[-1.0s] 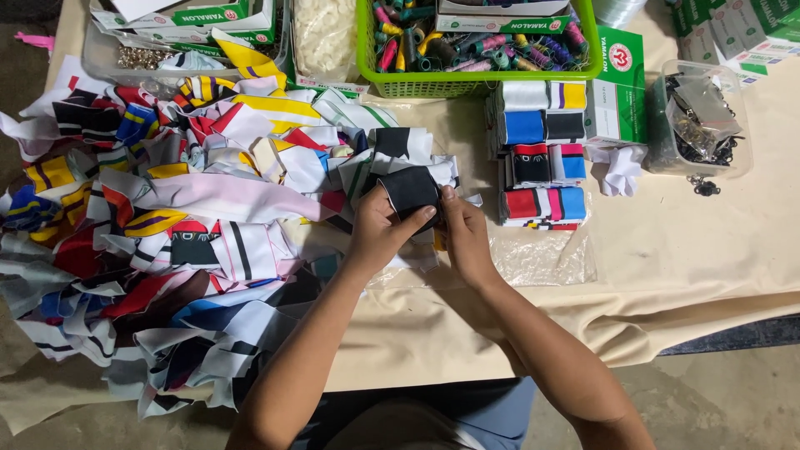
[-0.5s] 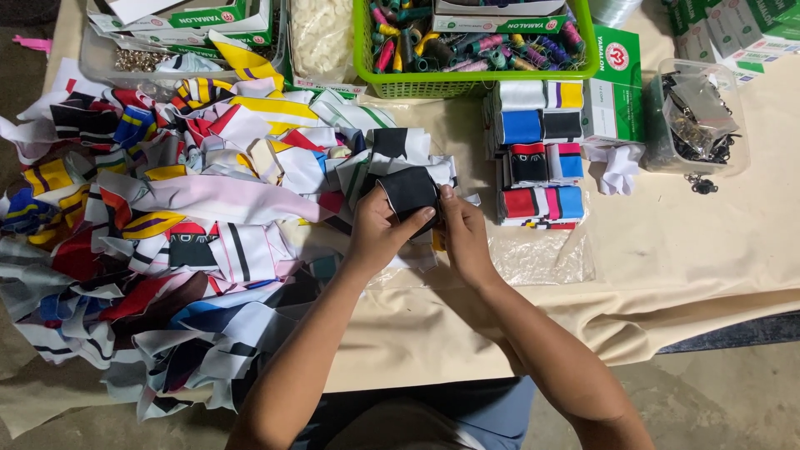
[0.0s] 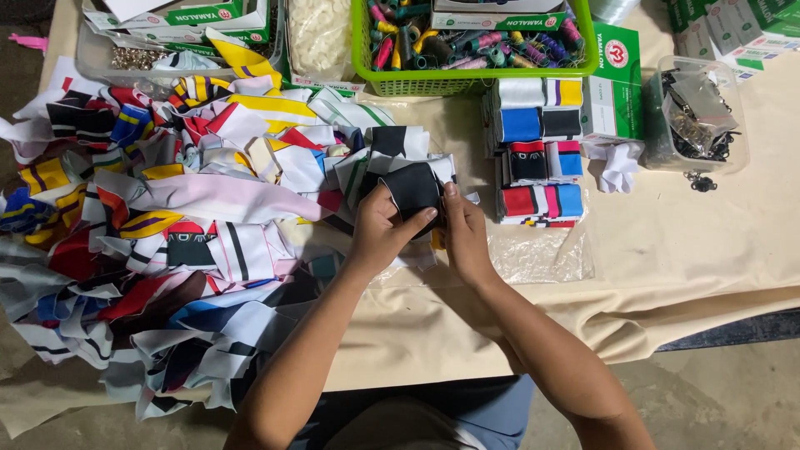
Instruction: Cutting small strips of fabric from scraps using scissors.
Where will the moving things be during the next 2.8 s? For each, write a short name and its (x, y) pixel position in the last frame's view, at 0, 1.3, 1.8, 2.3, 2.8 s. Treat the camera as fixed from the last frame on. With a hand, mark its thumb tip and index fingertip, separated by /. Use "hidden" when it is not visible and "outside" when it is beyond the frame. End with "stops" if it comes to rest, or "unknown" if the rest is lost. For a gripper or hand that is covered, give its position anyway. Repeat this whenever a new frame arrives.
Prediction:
black fabric piece: (412, 191) (415, 192) (390, 177) (404, 198) (400, 199)
small dark scissors (thread snips): hidden hidden (475, 166) (438, 185) (435, 185)
left hand: (438, 209)/(427, 180) (441, 212)/(429, 182) (416, 197)/(404, 170) (418, 192)/(412, 190) (412, 190)/(410, 181)
right hand: (452, 185)/(441, 222) (452, 184)/(442, 221) (471, 174)/(457, 180) (425, 182)/(421, 188) (422, 179)/(426, 194)

